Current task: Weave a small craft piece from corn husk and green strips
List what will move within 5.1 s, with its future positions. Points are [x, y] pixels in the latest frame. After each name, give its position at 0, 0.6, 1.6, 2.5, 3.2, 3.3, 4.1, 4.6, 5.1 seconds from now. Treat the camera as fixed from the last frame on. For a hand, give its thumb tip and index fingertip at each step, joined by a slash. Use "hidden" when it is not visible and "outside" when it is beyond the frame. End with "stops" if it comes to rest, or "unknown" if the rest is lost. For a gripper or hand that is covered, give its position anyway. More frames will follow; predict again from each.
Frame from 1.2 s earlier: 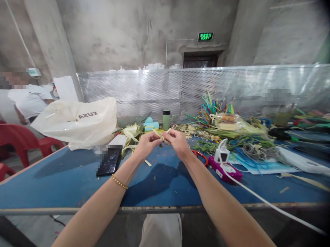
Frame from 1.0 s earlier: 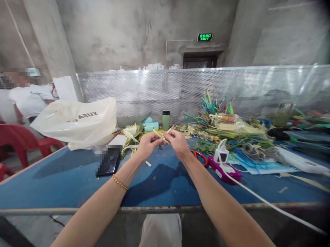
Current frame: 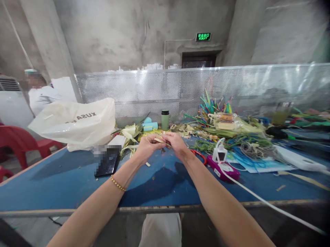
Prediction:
small woven corn husk piece: [161, 141] [158, 135] [158, 136] [158, 135] [158, 135] [158, 135] [160, 136] [161, 138] [154, 135]
left hand: [167, 145]/[165, 143] [162, 139]/[160, 134] [159, 137]/[158, 136] [160, 137]/[158, 134] [159, 138]/[158, 137] [159, 138]/[158, 137] [158, 137]/[160, 136] [161, 138]/[159, 140] [156, 134]/[155, 133]
right hand: [161, 135]/[166, 141] [159, 136]/[162, 141] [161, 136]/[162, 140] [160, 136]/[158, 138] [161, 137]/[161, 140] [161, 137]/[161, 140] [160, 133]/[163, 141] [158, 135]/[163, 141] [158, 135]/[159, 141]

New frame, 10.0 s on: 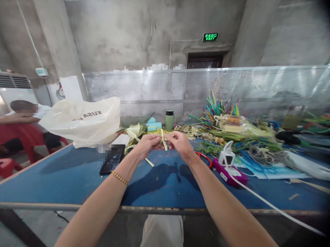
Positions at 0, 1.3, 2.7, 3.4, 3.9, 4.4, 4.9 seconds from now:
small woven corn husk piece: [163, 139] [157, 136] [163, 133] [157, 131] [157, 133] [163, 135] [165, 134]
left hand: [165, 139]/[166, 140] [160, 133]/[158, 137] [167, 136]/[167, 138] [158, 131]/[160, 132] [159, 133]/[160, 134] [164, 134]/[163, 140] [168, 137]/[165, 140]
right hand: [164, 135]/[169, 139] [163, 137]/[160, 139] [162, 134]/[165, 137] [165, 131]/[161, 139] [159, 139]/[158, 141] [163, 133]/[164, 134] [164, 132]/[165, 135]

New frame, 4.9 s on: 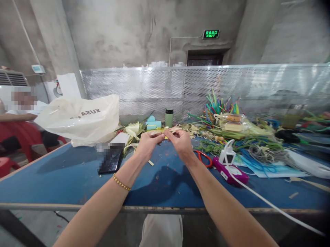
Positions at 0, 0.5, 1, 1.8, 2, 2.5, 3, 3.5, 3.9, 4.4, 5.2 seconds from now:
left hand: [168, 136]/[165, 138] [169, 137]/[167, 138] [165, 136]/[163, 136] [166, 134]/[162, 135] [165, 132]/[167, 132] [164, 140]/[167, 135] [166, 134]/[166, 140] [167, 143]/[169, 136] [165, 137]/[168, 140] [166, 139]/[167, 135] [163, 139]/[164, 134]
right hand: [164, 131]/[165, 134] [167, 130]/[172, 137] [178, 121]/[177, 129] [167, 128]/[165, 130] [168, 128]/[166, 131] [169, 128]/[170, 134] [166, 130]/[169, 136] [170, 128]/[172, 134] [164, 136]/[168, 142] [163, 139]/[162, 140] [163, 140]/[163, 139]

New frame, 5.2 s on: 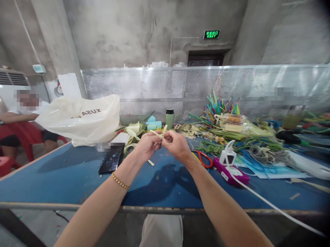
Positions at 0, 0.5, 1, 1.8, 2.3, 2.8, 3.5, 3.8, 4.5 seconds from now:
small woven corn husk piece: [162, 136] [162, 137] [163, 135] [164, 135] [163, 135] [162, 134] [167, 140] [171, 145] [170, 145]
left hand: [163, 139]/[164, 134] [164, 139]/[164, 134] [166, 138]/[165, 133] [169, 138]/[171, 135] [166, 137]/[165, 138] [165, 135]/[164, 138] [169, 142]/[167, 144] [172, 147]/[172, 147] [171, 148]/[171, 149]
right hand: [164, 140]/[163, 139] [161, 136]/[165, 144] [161, 134]/[164, 140] [164, 131]/[166, 140] [164, 134]/[168, 132] [164, 133]/[169, 131] [174, 127]/[172, 131] [170, 133]/[171, 137] [168, 138]/[172, 138]

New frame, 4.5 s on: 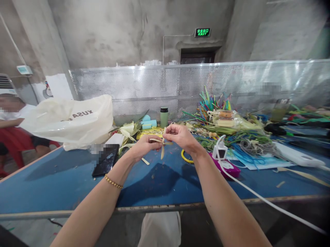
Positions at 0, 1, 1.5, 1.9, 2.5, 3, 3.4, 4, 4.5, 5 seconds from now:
small woven corn husk piece: [163, 143] [161, 142] [161, 141] [161, 141] [161, 141] [159, 139] [157, 138] [156, 137] [157, 133] [153, 129]
left hand: [165, 145]/[164, 147] [161, 145]/[161, 147] [162, 143]/[163, 144] [162, 144]/[162, 144] [161, 144]/[162, 145] [160, 139]/[161, 141] [158, 137]/[158, 138] [157, 135]/[158, 137] [159, 134]/[159, 135] [156, 130]/[155, 131]
right hand: [161, 136]/[165, 135] [162, 134]/[165, 134] [163, 131]/[159, 130] [165, 128]/[163, 134] [161, 133]/[163, 134] [160, 133]/[160, 136] [158, 136]/[154, 138] [159, 136]/[153, 136] [162, 131]/[153, 133] [163, 130]/[161, 132]

